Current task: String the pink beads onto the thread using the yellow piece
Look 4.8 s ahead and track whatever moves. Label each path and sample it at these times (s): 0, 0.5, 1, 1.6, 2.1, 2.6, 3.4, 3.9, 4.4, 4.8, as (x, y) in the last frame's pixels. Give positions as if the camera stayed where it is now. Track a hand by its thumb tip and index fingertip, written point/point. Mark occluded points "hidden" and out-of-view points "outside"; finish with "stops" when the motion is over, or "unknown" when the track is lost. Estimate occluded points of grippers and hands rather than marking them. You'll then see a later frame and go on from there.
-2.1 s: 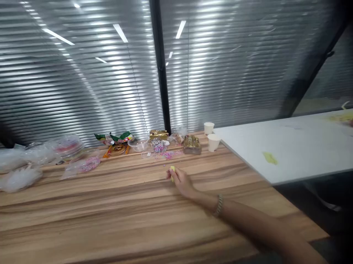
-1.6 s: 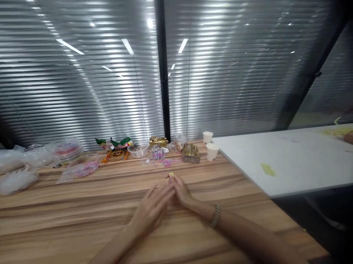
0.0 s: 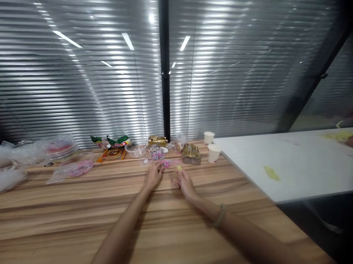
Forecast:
yellow folded ribbon piece: hidden (177, 170) (175, 173) (171, 183) (173, 179) (165, 180) (167, 179) (161, 189) (163, 187) (169, 179)
left hand: (164, 167)/(165, 165) (167, 160)/(168, 161) (164, 183)/(166, 184) (166, 186)/(165, 187) (166, 187)/(170, 186) (162, 187)/(163, 178) (164, 189)/(168, 195) (159, 185)/(160, 194) (163, 190)/(166, 193) (150, 181)/(149, 181)

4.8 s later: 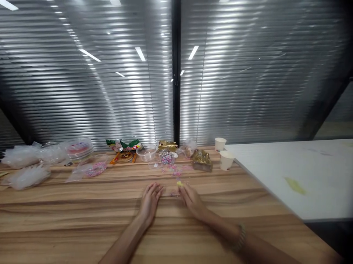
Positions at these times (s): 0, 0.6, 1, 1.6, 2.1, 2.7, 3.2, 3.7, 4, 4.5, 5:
yellow folded ribbon piece: (180, 184) (186, 176) (182, 196) (181, 192) (183, 186) (174, 193) (175, 190) (177, 187) (177, 188) (177, 196) (178, 195)
thin pink twist tie: hidden hidden (174, 194) (173, 192) (167, 184) (172, 188) hidden hidden hidden (176, 196) (171, 200)
left hand: (160, 185)/(159, 185) (176, 193)/(176, 194) (173, 193)/(172, 196) (171, 188)/(171, 195) (166, 184)/(168, 180) (175, 196)/(172, 184) (177, 194)/(179, 199) (181, 200)/(186, 196) (176, 190)/(176, 199) (175, 191)/(175, 196) (174, 190)/(175, 196)
right hand: (181, 187)/(178, 194) (186, 179)/(181, 182) (177, 190)/(178, 196) (176, 189)/(178, 193) (180, 184)/(179, 185) (177, 192)/(177, 193) (178, 189)/(179, 190) (179, 186)/(181, 186) (180, 187)/(181, 187) (176, 196)/(175, 199) (177, 194)/(175, 197)

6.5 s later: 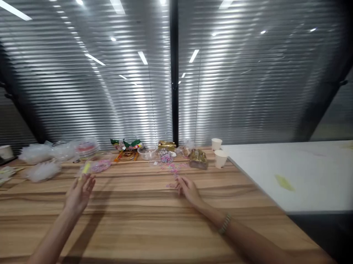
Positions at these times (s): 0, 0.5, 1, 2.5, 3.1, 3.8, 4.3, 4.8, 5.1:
yellow folded ribbon piece: (284, 183) (284, 183) (269, 177) (168, 207) (169, 202) (176, 185) (178, 187) (179, 187) (180, 185)
thin pink twist tie: (170, 186) (170, 186) (174, 177) (168, 186) (170, 188) (172, 187) (173, 189) (174, 190) (175, 192)
right hand: (179, 177)/(176, 182) (252, 168)/(252, 165) (277, 183)/(272, 185) (168, 216)/(170, 210) (169, 209)/(167, 198) (178, 190)/(175, 189) (175, 192)/(174, 185) (177, 190)/(175, 188) (178, 187)/(177, 190)

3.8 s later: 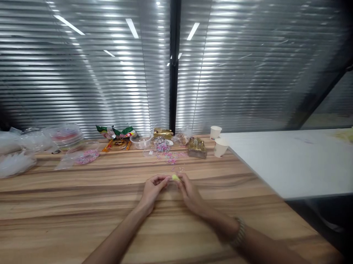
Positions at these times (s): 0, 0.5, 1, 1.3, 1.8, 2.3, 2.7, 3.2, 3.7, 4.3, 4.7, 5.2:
yellow folded ribbon piece: (175, 177) (177, 180) (178, 180) (180, 177) (176, 179) (174, 178) (171, 183) (176, 176) (178, 175) (171, 186) (168, 188) (168, 189)
left hand: (170, 180)/(170, 179) (173, 183)/(173, 181) (175, 184)/(175, 185) (176, 185)/(174, 189) (168, 177)/(170, 174) (172, 184)/(172, 175) (174, 188)/(174, 178) (175, 183)/(179, 184) (176, 190)/(181, 190) (171, 180)/(170, 188) (170, 184)/(169, 191) (170, 183)/(168, 190)
right hand: (177, 182)/(173, 180) (173, 184)/(171, 176) (175, 181)/(172, 179) (176, 179)/(175, 181) (174, 181)/(170, 177) (177, 181)/(172, 180) (175, 186)/(170, 186) (179, 178)/(176, 181) (179, 176)/(177, 181) (176, 187)/(170, 187) (175, 189)/(169, 190) (173, 190)/(170, 190)

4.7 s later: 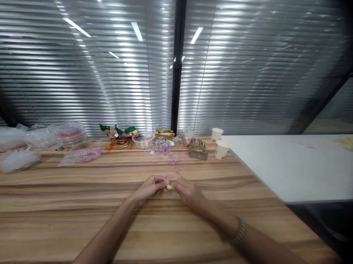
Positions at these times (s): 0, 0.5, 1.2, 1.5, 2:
left hand: (170, 183)/(170, 191) (170, 183)/(169, 190) (169, 183)/(171, 190) (171, 182)/(174, 185) (172, 185)/(177, 184)

